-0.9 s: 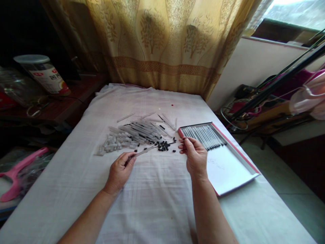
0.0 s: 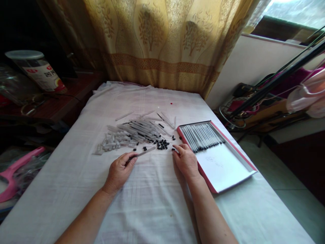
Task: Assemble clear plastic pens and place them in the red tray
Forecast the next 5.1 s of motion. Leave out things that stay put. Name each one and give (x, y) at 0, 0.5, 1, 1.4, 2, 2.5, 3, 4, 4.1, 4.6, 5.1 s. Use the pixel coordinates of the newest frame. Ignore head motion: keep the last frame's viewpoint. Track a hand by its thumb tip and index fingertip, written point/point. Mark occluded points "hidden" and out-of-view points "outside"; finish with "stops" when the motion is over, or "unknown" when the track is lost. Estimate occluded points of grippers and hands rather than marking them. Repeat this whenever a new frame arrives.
clear pen barrel: (144, 152) (146, 155) (147, 155) (147, 156) (148, 157) (147, 158) (148, 157) (149, 158) (149, 158) (155, 153) (153, 156)
black pen end plug: (173, 150) (163, 154) (159, 152) (159, 155) (159, 157) (160, 156) (162, 155) (162, 155) (162, 155) (164, 156) (165, 158)
clear pen cap: hidden hidden hidden hidden hidden hidden hidden hidden hidden (123, 144) (133, 157)
left hand: (136, 158)/(137, 155) (137, 159)/(139, 156) (137, 160)/(140, 157) (138, 160)/(141, 157) (138, 160)/(141, 157) (138, 159)/(138, 154) (139, 160)/(139, 160) (140, 160)/(139, 161) (140, 160)/(139, 161) (123, 146)/(124, 141) (134, 159)/(135, 157)
right hand: (175, 150)/(173, 146) (163, 152)/(160, 149) (159, 153)/(158, 150) (160, 155)/(157, 157) (160, 158)/(158, 159) (161, 157)/(159, 156) (162, 157)/(161, 155) (163, 156)/(161, 155) (162, 157)/(160, 154) (164, 156)/(162, 154) (165, 157)/(163, 156)

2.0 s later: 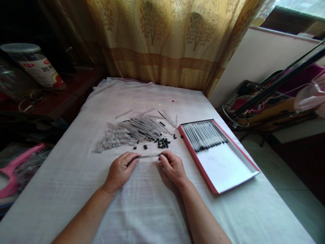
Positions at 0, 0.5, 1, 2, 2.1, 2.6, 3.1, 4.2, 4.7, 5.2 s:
clear pen barrel: (148, 156) (147, 156) (149, 156) (149, 156) (149, 156) (155, 152) (154, 155) (148, 164) (148, 161) (211, 134)
clear pen cap: hidden hidden hidden hidden hidden (123, 142) (133, 156) (136, 164) (137, 161) hidden
left hand: (138, 159)/(141, 156) (138, 158)/(138, 152) (139, 159)/(139, 159) (140, 159)/(139, 160) (140, 159)/(139, 159) (123, 144)/(124, 139) (133, 158)/(135, 155) (138, 165)/(141, 163) (137, 163)/(140, 157) (135, 160)/(137, 151)
right hand: (160, 157)/(158, 158) (162, 156)/(160, 154) (163, 156)/(161, 154) (163, 155)/(162, 154) (163, 156)/(161, 152) (165, 155)/(162, 153) (166, 156)/(164, 155) (157, 164)/(153, 164) (158, 162)/(153, 162) (213, 134)/(212, 134)

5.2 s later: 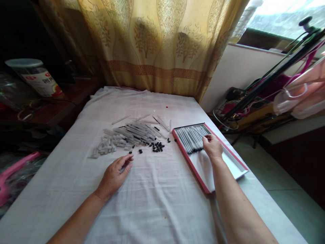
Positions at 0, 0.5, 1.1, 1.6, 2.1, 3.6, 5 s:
clear pen barrel: (203, 137) (196, 139) hidden hidden hidden hidden hidden
black ink refill: hidden hidden hidden hidden (159, 136) (157, 148) hidden
right hand: (204, 137)/(204, 137) (199, 139)/(198, 139) (151, 135)/(151, 131) (150, 135)/(149, 131) (164, 139)/(161, 138) (175, 143)/(174, 144) (156, 152)/(154, 149)

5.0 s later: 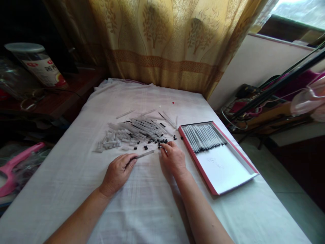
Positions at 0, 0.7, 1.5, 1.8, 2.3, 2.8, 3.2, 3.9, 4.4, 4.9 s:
clear pen barrel: (142, 155) (144, 157) (145, 159) (146, 160) (146, 160) (146, 160) (146, 160) stops
black pen end plug: (162, 146) (162, 154) (157, 156) (157, 159) (157, 159) (157, 160) (157, 159) (160, 158) (161, 157) (162, 156)
right hand: (162, 149)/(159, 146) (162, 153)/(161, 151) (158, 157)/(156, 155) (158, 159)/(155, 159) (158, 161)/(156, 160) (158, 160)/(156, 163) (159, 160)/(157, 161) (162, 159)/(160, 160) (162, 158)/(160, 157) (163, 157)/(161, 155)

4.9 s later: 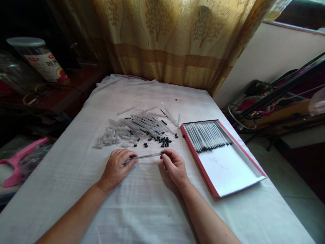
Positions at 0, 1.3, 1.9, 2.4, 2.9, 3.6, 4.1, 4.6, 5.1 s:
clear pen barrel: (147, 156) (148, 155) (149, 155) (145, 159) (143, 161) (143, 159) (205, 133) (203, 135) hidden
clear pen cap: hidden (124, 146) (131, 154) (132, 159) (132, 161) (132, 159) hidden hidden hidden
left hand: (137, 159)/(136, 156) (125, 150)/(126, 148) (131, 156)/(131, 153) (135, 161)/(136, 157) (135, 163)/(135, 161) (134, 161)/(135, 158) (132, 157)/(134, 152) stops
right hand: (163, 155)/(161, 153) (158, 158)/(154, 157) (160, 158)/(157, 156) (156, 162)/(152, 160) (153, 162)/(149, 161) (152, 162)/(148, 160) (208, 134)/(206, 134) (206, 137)/(205, 137) (175, 131)/(174, 131)

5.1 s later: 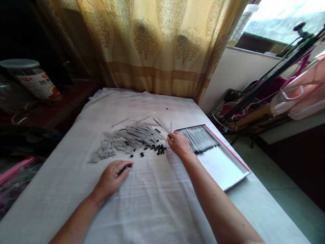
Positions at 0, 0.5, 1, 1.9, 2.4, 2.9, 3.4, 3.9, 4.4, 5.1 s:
clear pen barrel: (164, 127) (164, 131) (137, 161) (132, 159) (132, 159) (137, 162) (126, 157) (134, 161) (138, 163) (138, 164)
black ink refill: hidden hidden hidden (163, 144) (158, 150) (152, 156) hidden hidden hidden hidden
black pen end plug: hidden hidden hidden hidden hidden (142, 155) (142, 155) (151, 158) (150, 161) (149, 163)
left hand: (129, 168)/(133, 165) (130, 168)/(133, 165) (127, 167)/(128, 163) (125, 164)/(126, 160) (124, 164)/(126, 160) (129, 168)/(130, 164) (122, 163)/(123, 160) (127, 166)/(127, 163) (129, 168)/(129, 165) (129, 169)/(133, 164)
right hand: (169, 138)/(168, 138) (169, 140)/(169, 139) (148, 155)/(143, 154) (177, 144)/(175, 145) (174, 147)/(173, 148) (158, 153)/(157, 154) (145, 156)/(141, 154) (152, 157)/(148, 153) (150, 161)/(150, 158) (150, 164)/(147, 162)

